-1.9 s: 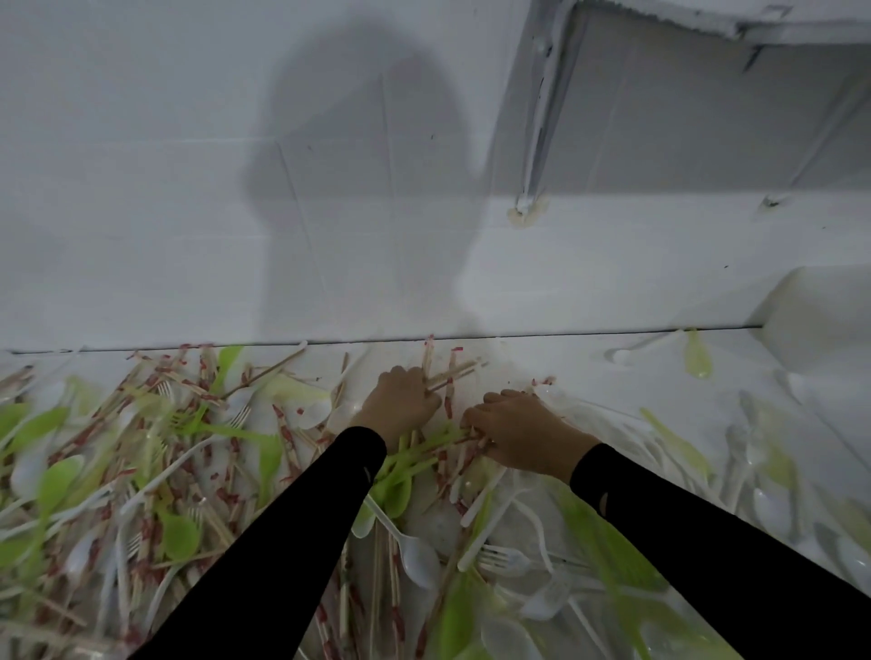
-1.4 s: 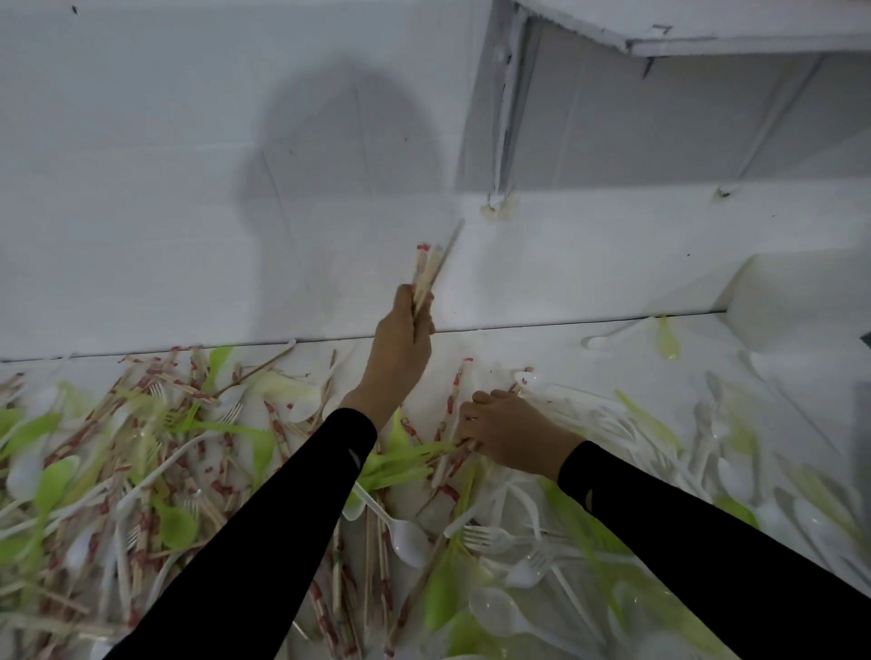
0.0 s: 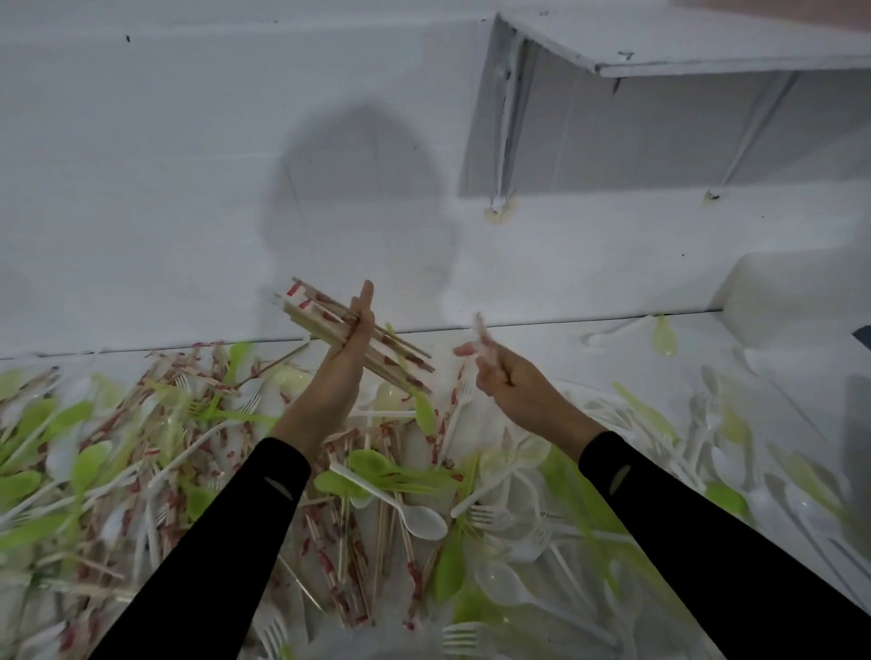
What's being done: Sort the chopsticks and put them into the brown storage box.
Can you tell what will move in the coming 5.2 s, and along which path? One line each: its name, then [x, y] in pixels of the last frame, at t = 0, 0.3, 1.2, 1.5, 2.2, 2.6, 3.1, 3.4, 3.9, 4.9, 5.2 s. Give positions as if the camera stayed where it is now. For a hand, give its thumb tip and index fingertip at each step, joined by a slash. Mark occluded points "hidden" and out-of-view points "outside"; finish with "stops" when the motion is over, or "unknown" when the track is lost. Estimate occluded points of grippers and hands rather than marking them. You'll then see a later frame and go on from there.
bundle of wrapped chopsticks: [354, 335] [297, 305] [369, 381] [384, 424] [349, 444] [378, 470] [370, 470] [323, 437] [318, 414] [377, 484] [384, 483]
bundle of wrapped chopsticks: [487, 348] [456, 428] [483, 371] [460, 464] [474, 415] [441, 434] [467, 398] [500, 392] [526, 377] [506, 464] [533, 459]
left hand: [373, 312]/[378, 285] [308, 277]/[335, 272] [367, 387]/[366, 380] [413, 453]/[383, 439] [360, 455]/[335, 482] [400, 486]/[363, 478] [387, 491]/[361, 495] [352, 440]/[349, 463] [354, 391]/[347, 429] [367, 485]/[383, 480] [359, 481]/[381, 469]
right hand: [479, 363]/[461, 355] [471, 416]/[438, 410] [513, 379]/[480, 366] [462, 460]/[451, 457] [501, 421]/[492, 410] [427, 455]/[462, 460] [456, 418]/[475, 423] [479, 391]/[479, 398] [489, 355]/[481, 356] [470, 438]/[479, 443] [496, 430]/[496, 433]

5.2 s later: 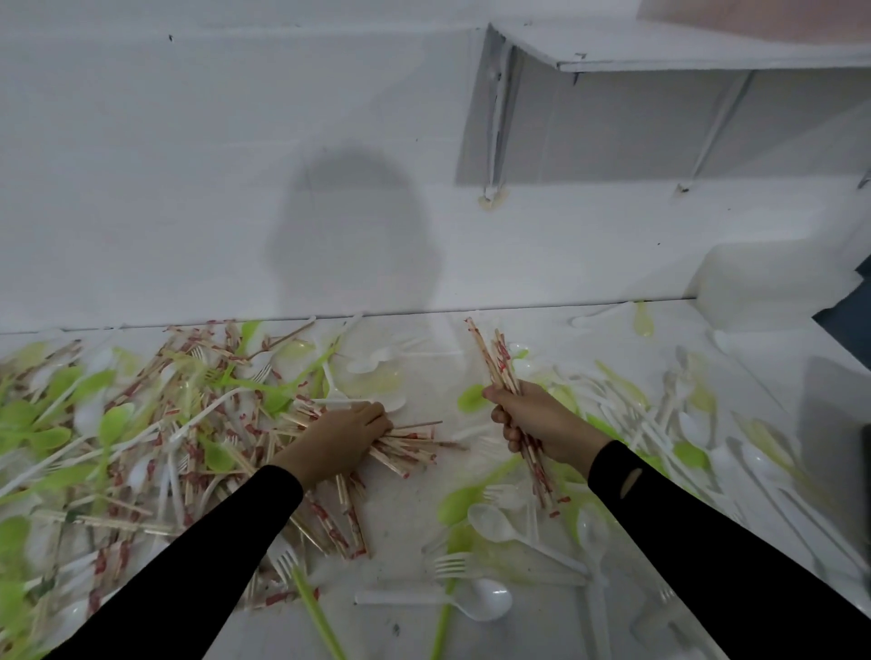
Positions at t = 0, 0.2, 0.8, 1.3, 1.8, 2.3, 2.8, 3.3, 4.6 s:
bundle of wrapped chopsticks: [384, 441] [379, 418] [379, 340] [425, 343] [616, 369] [689, 369] outside outside outside
bundle of wrapped chopsticks: [517, 415] [529, 406] [541, 396] [617, 425] [758, 618] outside outside outside outside
left hand: [362, 438]/[382, 429] [357, 416]/[375, 405] [397, 347]/[399, 335] [455, 345]/[453, 365] [651, 379]/[636, 408] [739, 359]/[729, 364] outside outside outside
right hand: [485, 389]/[485, 393] [499, 378]/[496, 384] [513, 368]/[505, 374] [576, 391]/[564, 410] outside [866, 447]/[839, 453] outside outside outside

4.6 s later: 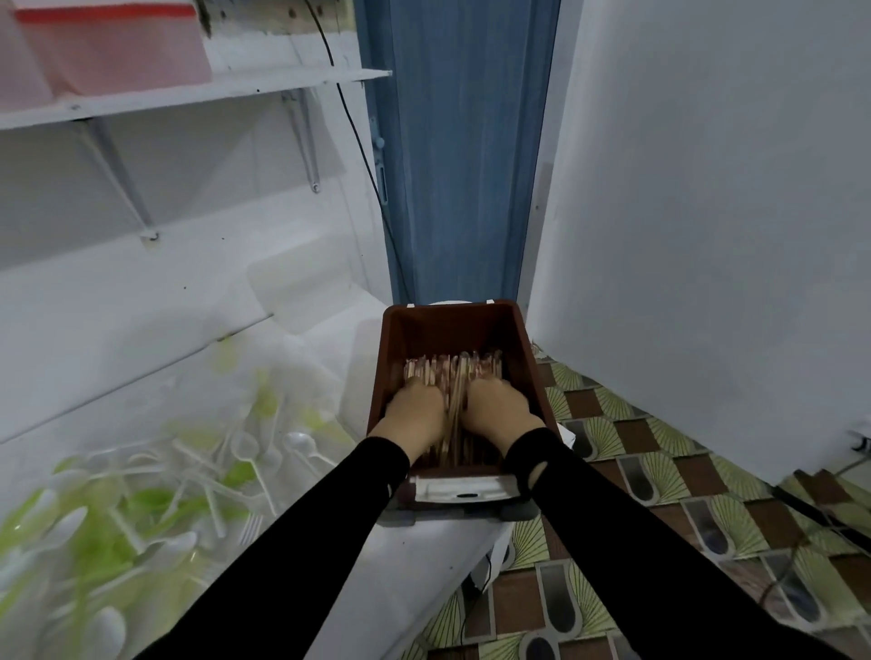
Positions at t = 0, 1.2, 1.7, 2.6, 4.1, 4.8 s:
left hand: [426, 409]/[425, 406] outside outside outside outside outside
right hand: [471, 401]/[475, 402] outside outside outside outside outside

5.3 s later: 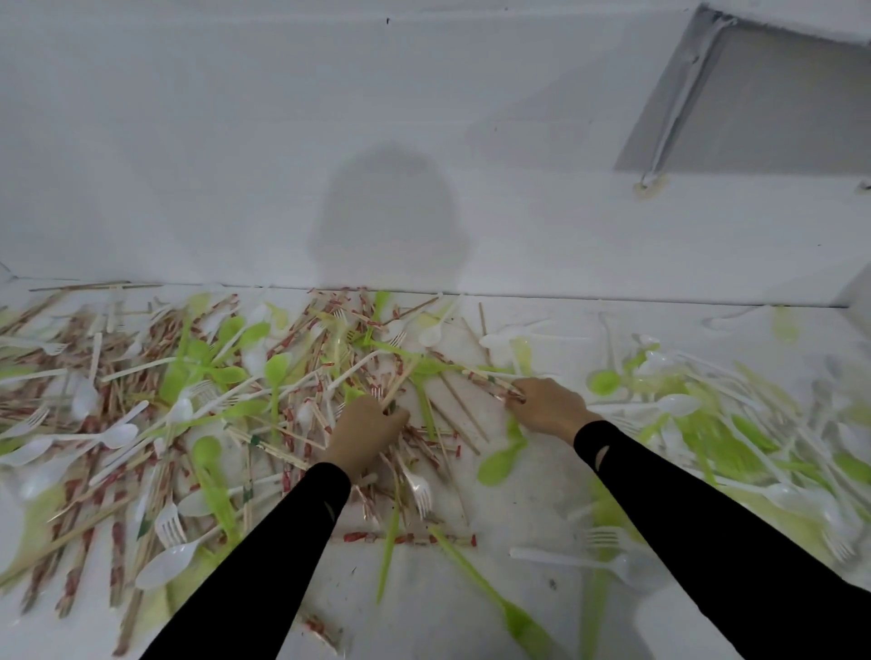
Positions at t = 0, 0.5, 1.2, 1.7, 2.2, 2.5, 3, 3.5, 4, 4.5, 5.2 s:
bundle of wrapped chopsticks: [388, 401] [337, 317] [446, 417] [455, 429] [460, 439] [457, 446] [401, 305] [399, 342] [394, 324] [327, 354] [381, 418]
bundle of wrapped chopsticks: [506, 389] [501, 370] [510, 369] [530, 374] [535, 370] [533, 373] [512, 321] [572, 334] [571, 286] [506, 344] [468, 427]
left hand: [405, 410]/[382, 425] [355, 317]/[359, 322] [448, 423]/[461, 404] [462, 429]/[478, 413] [458, 445]/[460, 429] [449, 442]/[460, 436] [414, 316]/[429, 322] [412, 356]/[415, 349] [406, 340]/[421, 339] [358, 348]/[351, 349] [395, 434]/[370, 443]
right hand: [508, 394]/[509, 399] [499, 375]/[507, 380] [505, 376]/[519, 374] [504, 368]/[509, 337] [518, 360]/[514, 362] [510, 366]/[510, 373] [509, 334]/[521, 343] [546, 314]/[538, 326] [556, 279]/[542, 299] [483, 321]/[485, 350] [452, 455]/[485, 451]

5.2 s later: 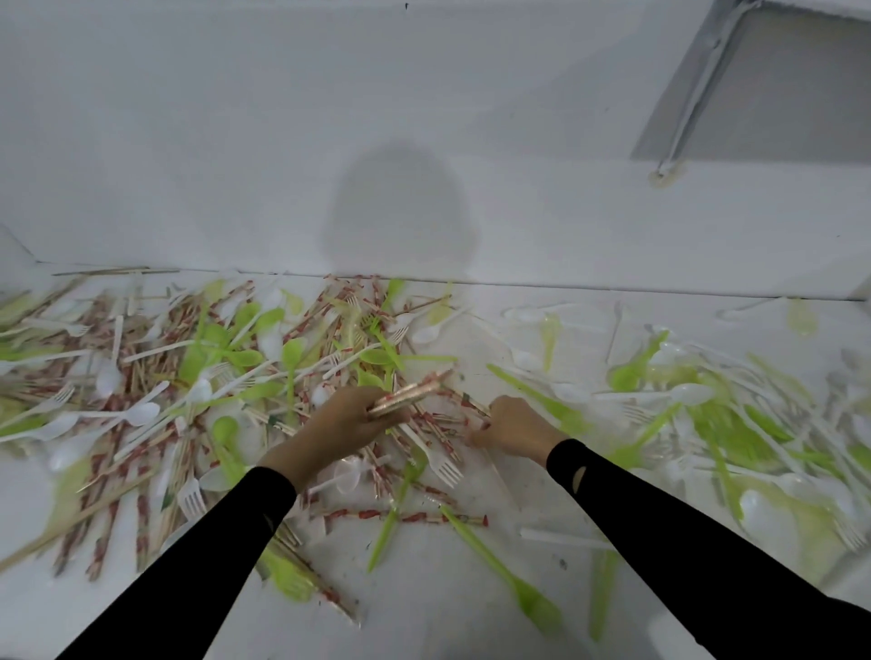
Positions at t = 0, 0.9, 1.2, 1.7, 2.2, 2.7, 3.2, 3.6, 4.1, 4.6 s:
bundle of wrapped chopsticks: [395, 400] [383, 496] [336, 553] [343, 569] [268, 379] [334, 416] [377, 283] [527, 319] [841, 342] outside
bundle of wrapped chopsticks: [479, 411] [464, 494] [493, 452] [419, 501] [474, 474] [538, 420] [622, 421] [728, 409] outside outside
left hand: [408, 416]/[384, 424] [357, 496]/[352, 494] [339, 575]/[337, 550] [327, 567]/[348, 552] [296, 395]/[313, 402] [327, 439]/[323, 426] [386, 312]/[381, 313] [551, 285]/[562, 300] outside outside
right hand: [463, 438]/[496, 434] [444, 542]/[476, 522] [494, 493]/[508, 479] [402, 528]/[410, 496] [472, 481]/[471, 464] [526, 434]/[548, 455] [597, 409]/[587, 429] [696, 378]/[678, 379] outside outside

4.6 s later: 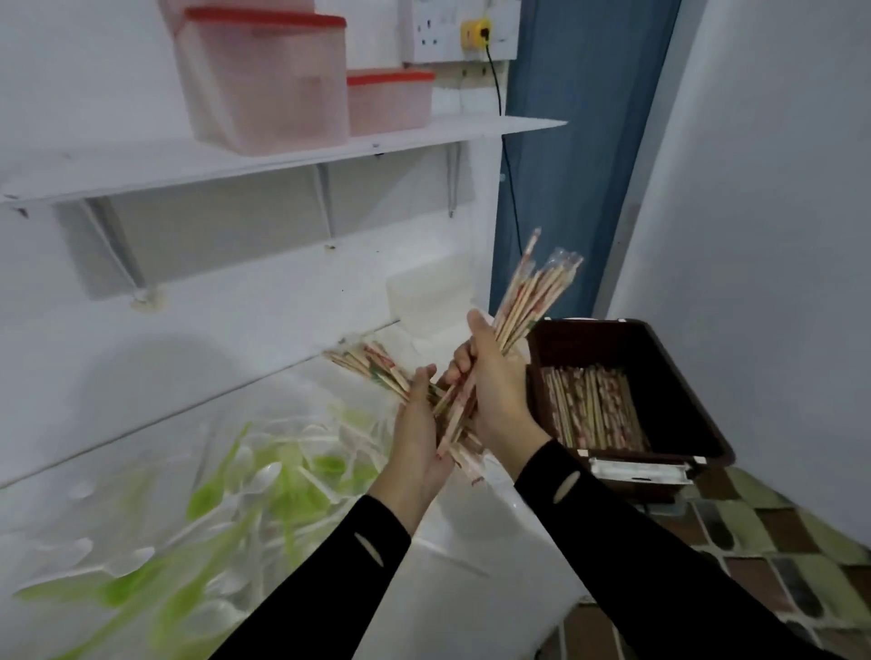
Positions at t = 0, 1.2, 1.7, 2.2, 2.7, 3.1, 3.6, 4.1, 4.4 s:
bundle of wrapped chopsticks: [408, 395] [579, 395] [585, 399] hidden hidden hidden hidden hidden hidden
bundle of wrapped chopsticks: [501, 337] [613, 391] [616, 399] hidden hidden hidden hidden hidden hidden
left hand: [429, 367]/[447, 369] [593, 407]/[574, 353] [595, 382]/[598, 364] [236, 507]/[260, 498] outside outside outside outside outside
right hand: [470, 312]/[477, 352] [605, 395]/[622, 382] [619, 391]/[617, 376] [290, 498]/[276, 494] outside outside outside outside outside

